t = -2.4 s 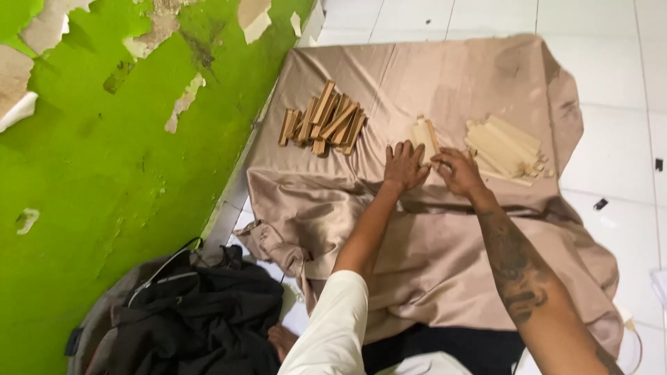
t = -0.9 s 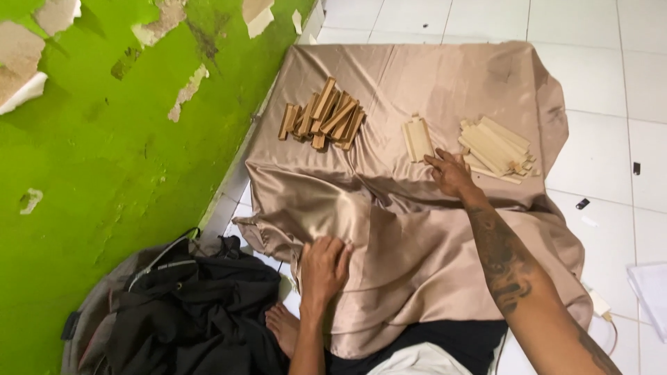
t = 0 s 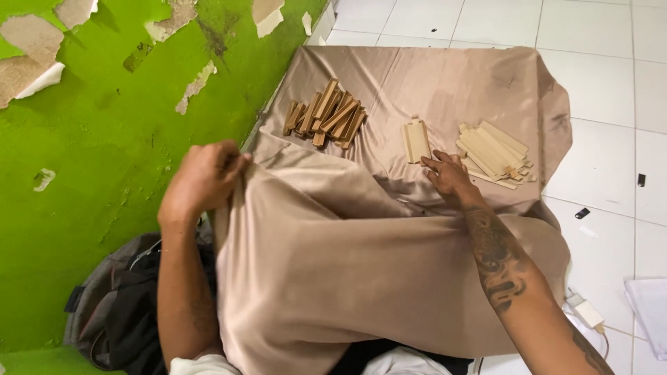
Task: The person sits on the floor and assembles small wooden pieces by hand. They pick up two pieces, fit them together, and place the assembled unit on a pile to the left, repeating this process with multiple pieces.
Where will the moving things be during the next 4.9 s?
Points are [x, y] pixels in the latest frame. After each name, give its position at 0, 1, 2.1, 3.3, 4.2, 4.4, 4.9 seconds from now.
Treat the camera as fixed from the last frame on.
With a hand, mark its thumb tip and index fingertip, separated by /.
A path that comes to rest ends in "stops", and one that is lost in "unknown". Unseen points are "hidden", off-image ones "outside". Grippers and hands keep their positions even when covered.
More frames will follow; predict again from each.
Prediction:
pinkish-beige satin cloth: [406, 200] [394, 194] [403, 189] stops
left hand: [247, 169]/[240, 179] [327, 190]/[327, 176] [385, 179]/[383, 161] [413, 166]/[413, 152] stops

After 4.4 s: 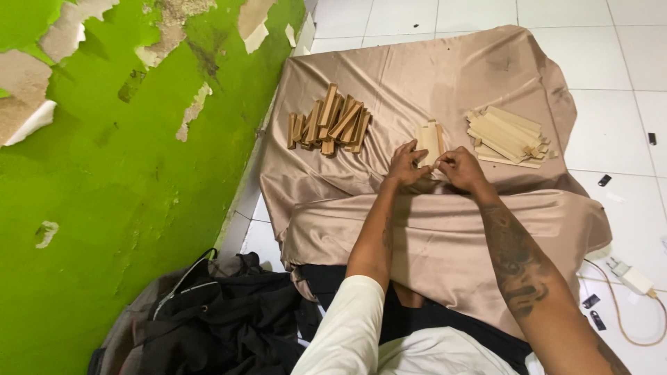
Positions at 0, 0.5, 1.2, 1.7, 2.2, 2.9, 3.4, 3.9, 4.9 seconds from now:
tan folding box blank: [428, 145] [430, 144] [433, 141] [431, 141] [432, 142] [436, 148] [432, 160] [436, 156] [437, 155]

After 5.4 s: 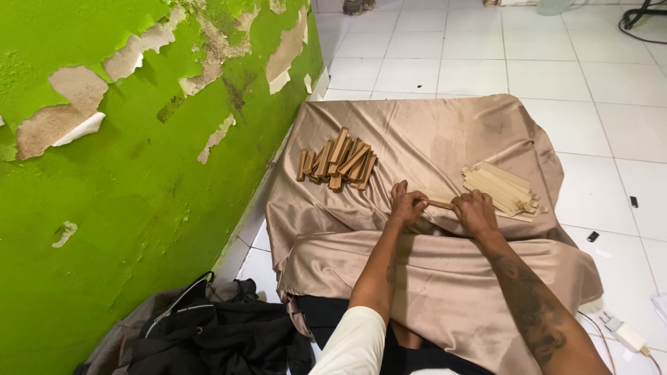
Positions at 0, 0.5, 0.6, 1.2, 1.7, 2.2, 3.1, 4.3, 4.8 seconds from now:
left hand: [429, 204]/[428, 199] [425, 196]/[415, 197] [425, 196]/[415, 199] [426, 198]/[420, 197] [419, 196]/[422, 189] [428, 204]/[421, 199] [423, 198]/[423, 193] [419, 207]/[420, 199] [418, 207]/[420, 201]
right hand: [449, 206]/[453, 207] [457, 211]/[456, 207] [459, 211]/[459, 206] [455, 208]/[454, 196] [452, 206]/[451, 204] [448, 206]/[449, 204] [453, 207]/[454, 195] [450, 201]/[450, 192] [444, 205]/[447, 203]

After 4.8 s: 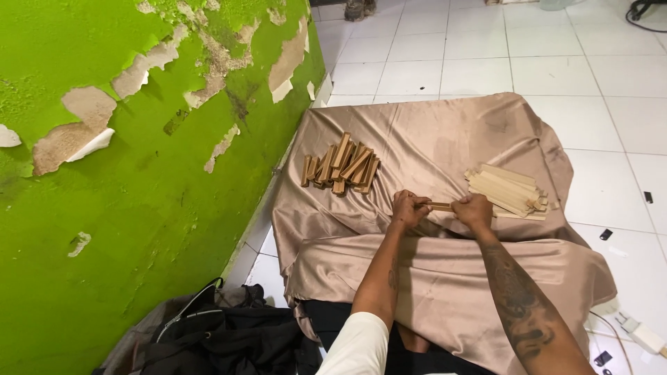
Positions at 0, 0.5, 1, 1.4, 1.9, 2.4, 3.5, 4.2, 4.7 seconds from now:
tan folding box blank: [440, 206] [440, 207] [435, 202] [419, 199] [436, 198] [432, 198] [431, 202] [419, 201] [420, 199]
left hand: [429, 208]/[430, 202] [431, 212]/[431, 201] [433, 207]/[427, 204] [432, 203]/[409, 196] [430, 204]/[427, 194] [427, 205]/[423, 197] [431, 207]/[420, 199] [447, 210]/[437, 202] [448, 210]/[442, 197]
right hand: [455, 205]/[458, 203] [456, 207]/[461, 203] [428, 225]/[430, 204] [434, 223]/[430, 199] [451, 204]/[442, 191] [449, 199]/[453, 189] [446, 203]/[449, 199] [452, 201]/[446, 197] [444, 202]/[443, 192]

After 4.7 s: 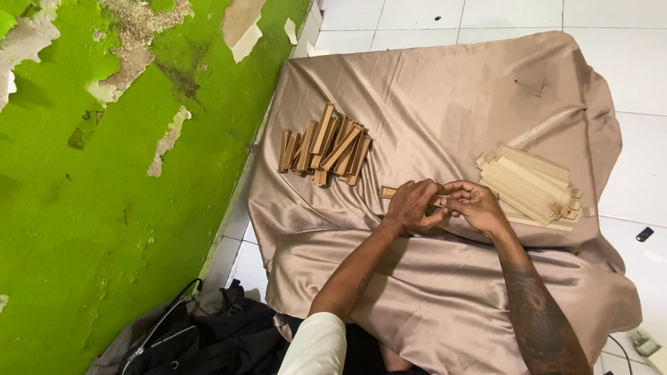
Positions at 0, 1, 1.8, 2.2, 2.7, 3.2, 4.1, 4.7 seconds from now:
tan folding box blank: [412, 196] [415, 195] [413, 195] [433, 191] [426, 193] [419, 184] [373, 147] [374, 146]
left hand: [445, 212]/[440, 194] [444, 203]/[443, 198] [441, 210]/[439, 195] [423, 196]/[422, 180] [409, 195]/[408, 185] [396, 191]/[398, 186] [402, 176]/[400, 167] [434, 194]/[424, 162]
right hand: [441, 204]/[441, 188] [454, 199]/[445, 188] [441, 199]/[446, 187] [457, 194]/[455, 190] [448, 201]/[447, 189] [448, 201]/[449, 179] [518, 192]/[513, 187] [528, 167]/[521, 168]

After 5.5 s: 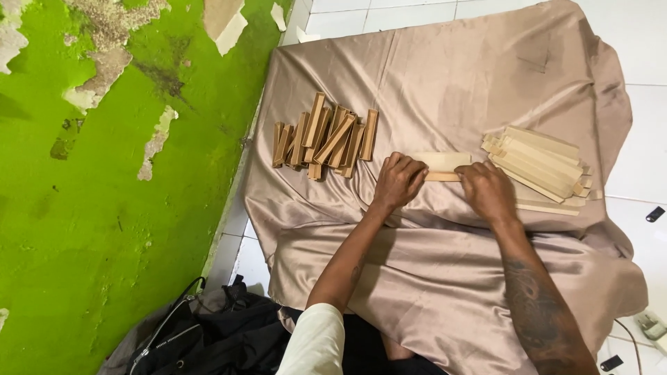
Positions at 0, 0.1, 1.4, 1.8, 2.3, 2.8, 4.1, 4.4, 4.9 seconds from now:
tan folding box blank: [442, 167] [440, 165] [436, 163] [436, 158] [434, 159] [433, 177] [433, 183] stops
left hand: [426, 170]/[423, 170] [427, 172]/[423, 172] [418, 183]/[418, 175] [415, 178]/[419, 171] [409, 174]/[411, 170] [416, 183]/[412, 181] [418, 187]/[417, 184] [416, 186]/[419, 179] [415, 188]/[418, 188]
right hand: [462, 179]/[457, 175] [457, 177]/[454, 177] [446, 187]/[446, 185] [453, 172]/[451, 172] [449, 174]/[449, 168] [448, 187]/[456, 187] [448, 183]/[448, 180] [448, 185]/[445, 179] [443, 197]/[447, 194]

